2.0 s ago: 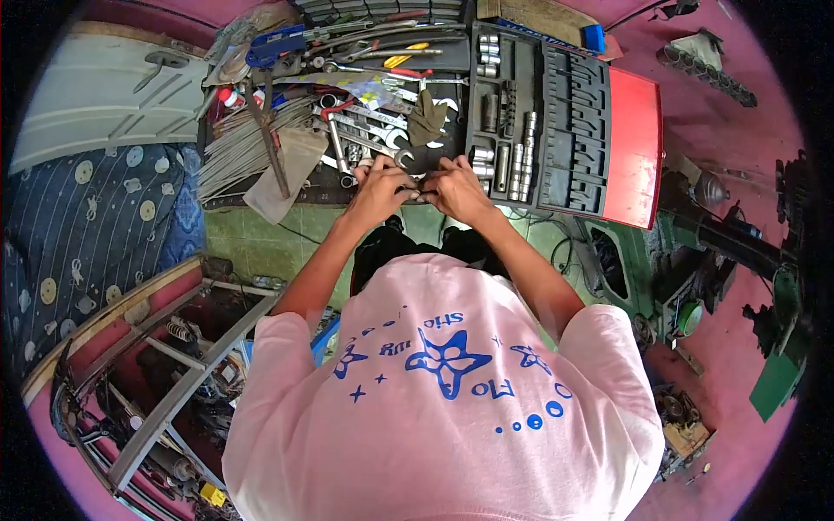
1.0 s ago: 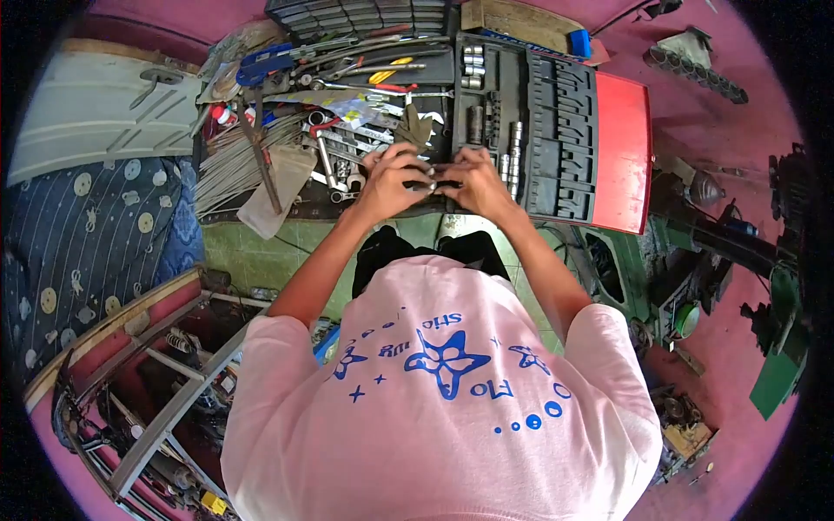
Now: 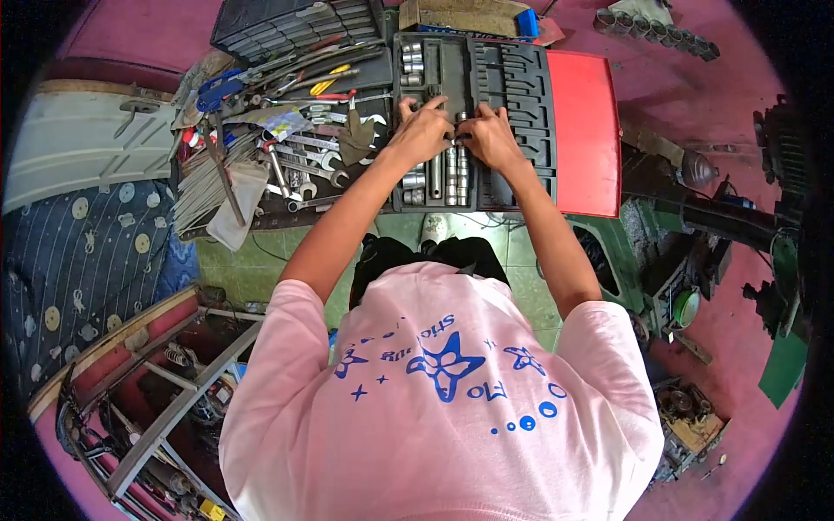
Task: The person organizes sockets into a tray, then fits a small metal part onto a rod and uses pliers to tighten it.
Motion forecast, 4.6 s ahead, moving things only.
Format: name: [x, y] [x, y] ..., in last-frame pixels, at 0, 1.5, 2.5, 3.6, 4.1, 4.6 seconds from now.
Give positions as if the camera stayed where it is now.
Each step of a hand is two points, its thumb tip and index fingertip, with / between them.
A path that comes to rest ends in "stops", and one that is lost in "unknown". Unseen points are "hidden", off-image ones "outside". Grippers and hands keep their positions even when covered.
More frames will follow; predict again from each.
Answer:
small chrome socket: hidden [333, 209] [343, 203] [454, 119] [453, 123] hidden
left hand: [444, 144]/[447, 137] [326, 217]/[323, 212] [346, 219]/[340, 210] [440, 123]/[444, 115] [442, 125]/[443, 122] [363, 178]/[359, 174]
right hand: [465, 143]/[460, 135] [348, 204]/[337, 204] [359, 217]/[355, 208] [463, 129]/[460, 116] [465, 129]/[458, 122] [385, 178]/[376, 173]

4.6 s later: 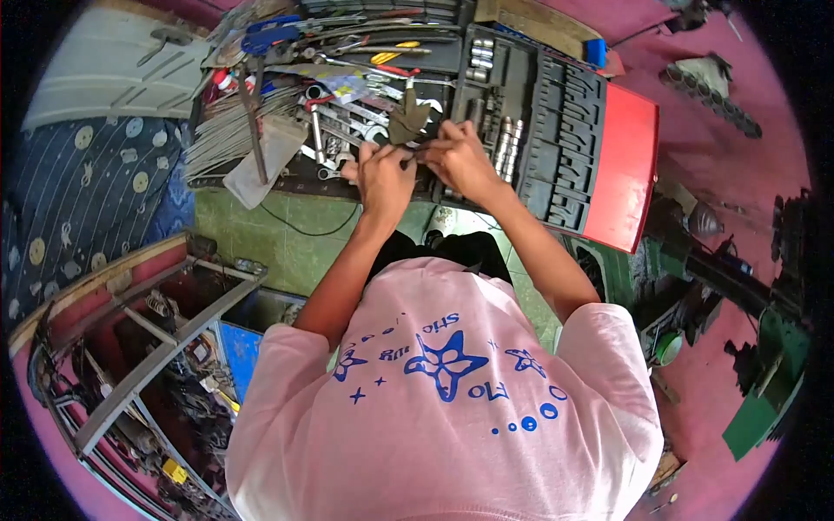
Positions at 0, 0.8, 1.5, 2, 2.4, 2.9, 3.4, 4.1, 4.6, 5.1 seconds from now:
small chrome socket: hidden [366, 184] [413, 171] [507, 109] [520, 110] [518, 111] hidden hidden hidden hidden
left hand: [412, 162]/[407, 157] [363, 192]/[355, 188] [405, 182]/[404, 168] [497, 122]/[505, 107] [509, 114]/[516, 103] [507, 117]/[513, 108] [508, 110]/[509, 105] [378, 176]/[379, 168] [331, 139]/[335, 131] [258, 51]/[261, 41]
right hand: [435, 167]/[427, 160] [379, 181]/[368, 178] [427, 174]/[419, 167] [516, 127]/[514, 109] [528, 117]/[526, 104] [530, 120]/[525, 111] [523, 121]/[522, 114] [399, 178]/[397, 171] [344, 137]/[337, 123] [282, 33]/[277, 26]

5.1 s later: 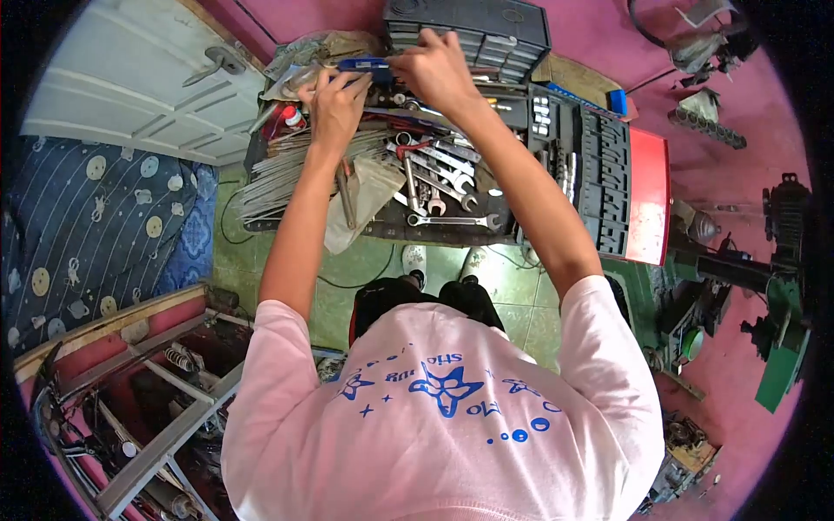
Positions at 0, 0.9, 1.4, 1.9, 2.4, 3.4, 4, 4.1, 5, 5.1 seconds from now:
dark T-handle socket wrench: hidden [415, 81] [447, 79] [469, 64] [537, 57] [765, 145] [764, 137] [755, 134] [723, 140] [722, 141]
left hand: [364, 87]/[369, 77] [401, 91]/[405, 84] [445, 87]/[441, 80] [463, 74]/[467, 63] [531, 53]/[542, 49] [785, 147]/[789, 156] [780, 131]/[783, 141] [771, 127]/[774, 135] [741, 130]/[743, 135] [739, 131]/[741, 133]
right hand: [401, 73]/[394, 65] [425, 88]/[414, 76] [463, 89]/[451, 74] [517, 67]/[505, 53] [610, 88]/[601, 63] [793, 211]/[797, 205] [792, 194]/[793, 186] [785, 191]/[784, 182] [751, 177]/[752, 175] [749, 170]/[751, 166]

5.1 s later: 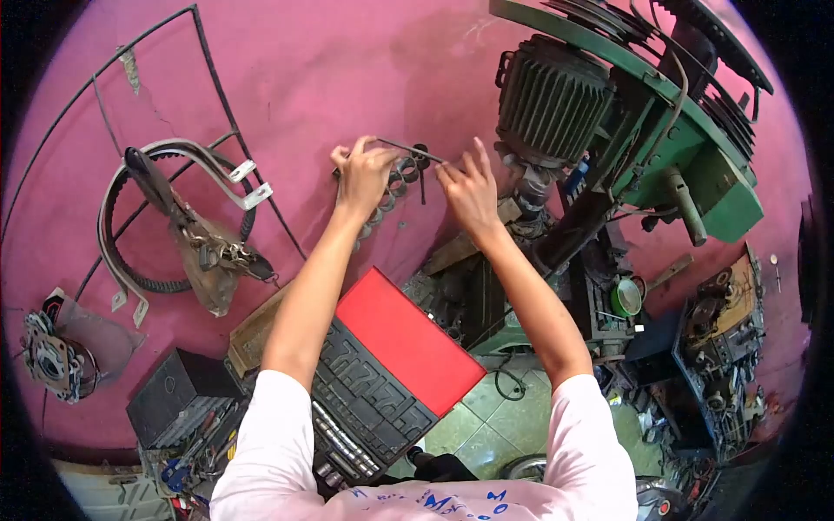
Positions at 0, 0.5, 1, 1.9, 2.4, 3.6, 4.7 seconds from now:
dark T-handle socket wrench: hidden hidden hidden hidden hidden [193, 472] [181, 443]
left hand: [392, 160]/[397, 155] [370, 223]/[374, 215] [362, 220]/[371, 214] [356, 222]/[362, 213] [267, 361]/[264, 356] [195, 476]/[193, 472] [182, 454]/[178, 448]
right hand: [446, 176]/[444, 167] [388, 212]/[381, 202] [387, 204]/[385, 204] [380, 214]/[371, 206] [282, 363]/[269, 351] [198, 472]/[192, 470] [192, 436]/[179, 437]

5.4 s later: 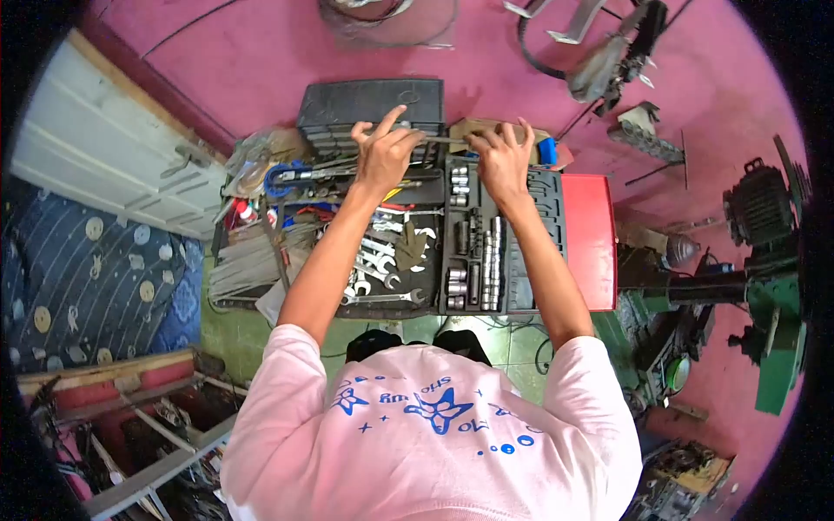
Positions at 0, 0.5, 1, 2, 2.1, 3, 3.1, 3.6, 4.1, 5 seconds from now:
dark T-handle socket wrench: [443, 139] [456, 92] [562, 113] [732, 172] [730, 171] [715, 158] [707, 157] [684, 159] [682, 151] [682, 151]
left hand: [410, 141]/[422, 136] [420, 88]/[435, 84] [552, 96]/[569, 102] [735, 154]/[738, 162] [733, 154]/[736, 161] [716, 142]/[719, 148] [707, 139]/[711, 146] [680, 143]/[685, 148] [681, 152]/[687, 155] [523, 173]/[528, 166]
right hand: [482, 151]/[469, 138] [505, 117]/[495, 91] [611, 148]/[604, 125] [743, 212]/[744, 202] [740, 211]/[742, 201] [726, 189]/[728, 185] [721, 185]/[722, 182] [697, 183]/[697, 180] [696, 178]/[697, 173] [537, 180]/[536, 167]

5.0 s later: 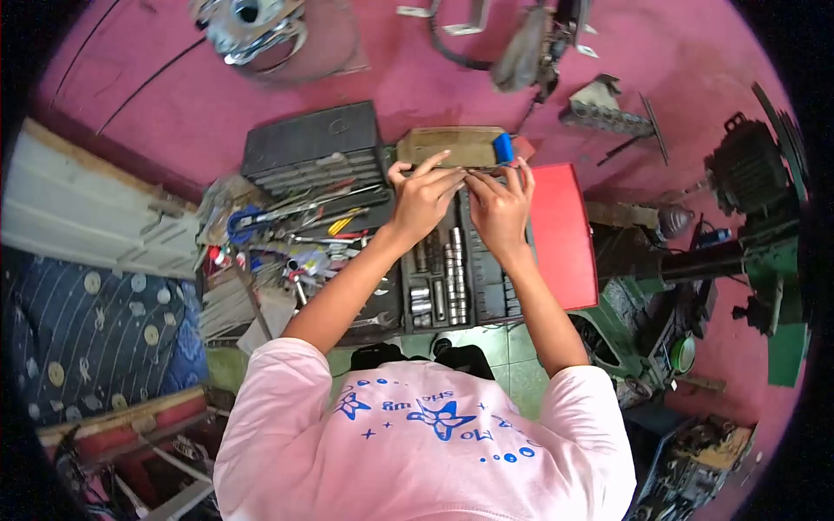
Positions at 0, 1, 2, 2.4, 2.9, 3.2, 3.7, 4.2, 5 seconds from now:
thin metal rod tool: hidden hidden hidden hidden [284, 208] [279, 213] [279, 213] [288, 209] [339, 208]
left hand: [458, 185]/[462, 176] [260, 218]/[258, 211] [223, 233]/[219, 226] [242, 237]/[240, 228] [279, 221]/[285, 216] [277, 220]/[281, 216] [276, 220]/[281, 216] [285, 211]/[286, 208] [325, 214]/[326, 206]
right hand: [474, 189]/[470, 177] [287, 213]/[281, 204] [225, 233]/[221, 227] [303, 201]/[303, 197] [297, 215]/[299, 215] [288, 216]/[293, 217] [285, 217]/[288, 217] [293, 211]/[290, 204] [351, 205]/[352, 196]

